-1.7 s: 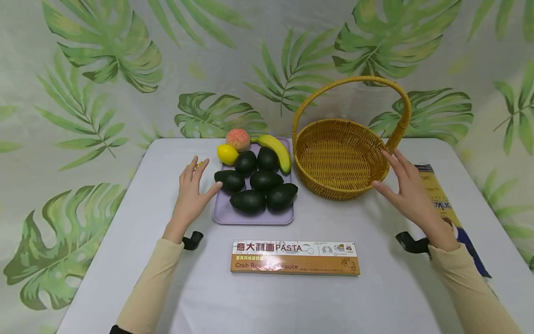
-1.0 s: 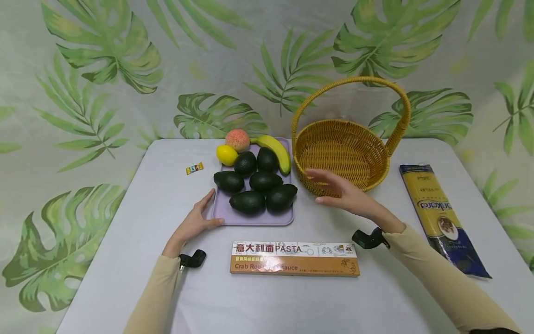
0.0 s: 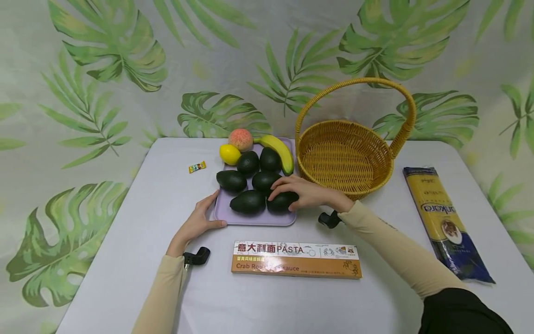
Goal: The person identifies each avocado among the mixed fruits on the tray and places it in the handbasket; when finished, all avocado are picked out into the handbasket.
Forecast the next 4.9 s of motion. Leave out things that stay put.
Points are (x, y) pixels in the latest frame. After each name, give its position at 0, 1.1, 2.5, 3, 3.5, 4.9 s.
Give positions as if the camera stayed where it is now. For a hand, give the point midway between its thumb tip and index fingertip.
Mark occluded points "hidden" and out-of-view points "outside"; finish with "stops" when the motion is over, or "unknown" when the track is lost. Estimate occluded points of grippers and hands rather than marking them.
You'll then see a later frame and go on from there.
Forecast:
dark green avocado: (283, 199) (329, 159) (322, 148) stops
right hand: (283, 204) (332, 153) (321, 139) (329, 138) (331, 143) (252, 210)

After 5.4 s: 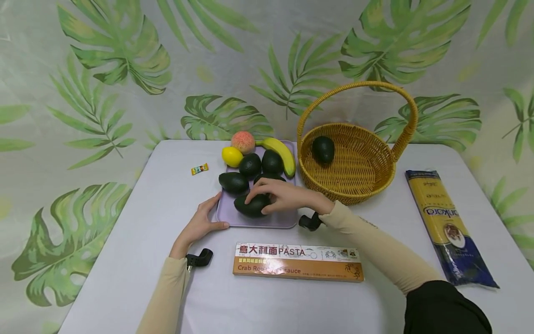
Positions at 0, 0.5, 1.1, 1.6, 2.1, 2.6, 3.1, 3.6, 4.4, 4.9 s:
dark green avocado: (253, 203) (298, 174) (352, 143) (349, 141) (346, 148) stops
right hand: (258, 207) (307, 171) (357, 140) (350, 136) (346, 144) (348, 139) (332, 147) (286, 173) (268, 188) (268, 178)

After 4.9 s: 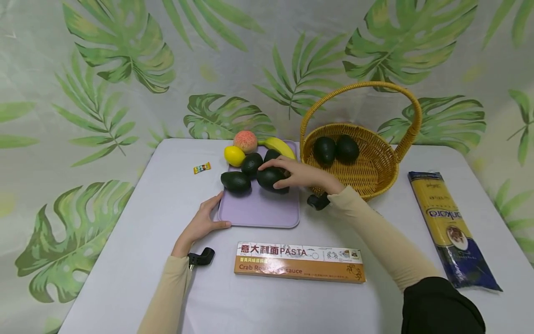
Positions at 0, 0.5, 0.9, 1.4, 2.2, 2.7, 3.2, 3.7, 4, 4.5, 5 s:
dark green avocado: (274, 179) (311, 164) (331, 155) (323, 161) (318, 168) stops
dark green avocado: (236, 183) (236, 183) (236, 183) (236, 183) (236, 183) (236, 183) (236, 183) (237, 182) (236, 182) (252, 179) (323, 173)
right hand: (271, 178) (313, 157) (337, 149) (323, 154) (328, 159) (301, 169) (259, 177) (236, 183) (235, 185) (252, 179) (325, 170)

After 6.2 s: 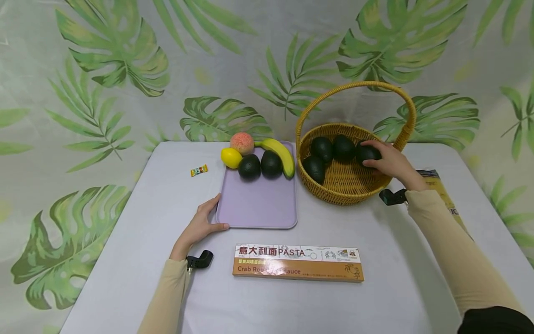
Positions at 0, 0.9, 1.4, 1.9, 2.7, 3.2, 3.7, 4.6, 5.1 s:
dark green avocado: (249, 167) (249, 167) (249, 167) (249, 167) (249, 168) (247, 168) (274, 165) (355, 169) (339, 177)
right hand: (364, 153) (360, 155) (309, 166) (266, 165) (246, 160) (245, 163) (276, 163) (352, 165) (339, 173)

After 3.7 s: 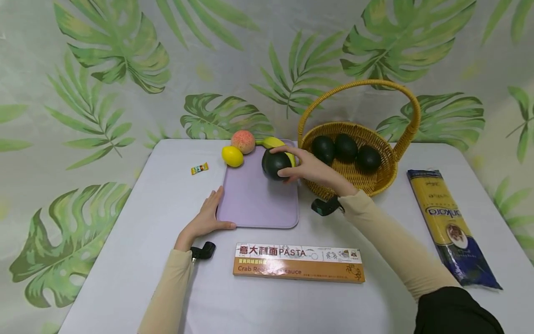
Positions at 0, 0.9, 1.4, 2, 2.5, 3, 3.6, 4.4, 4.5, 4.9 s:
dark green avocado: (276, 164) (358, 169) (341, 177) (347, 178) stops
dark green avocado: (273, 163) (273, 163) (273, 163) (273, 163) (273, 163) (273, 163) (272, 164) (283, 168) (296, 168) (357, 168)
right hand: (278, 162) (355, 165) (341, 173) (349, 168) (320, 165) (277, 163) (266, 159) (283, 168) (296, 169) (355, 164)

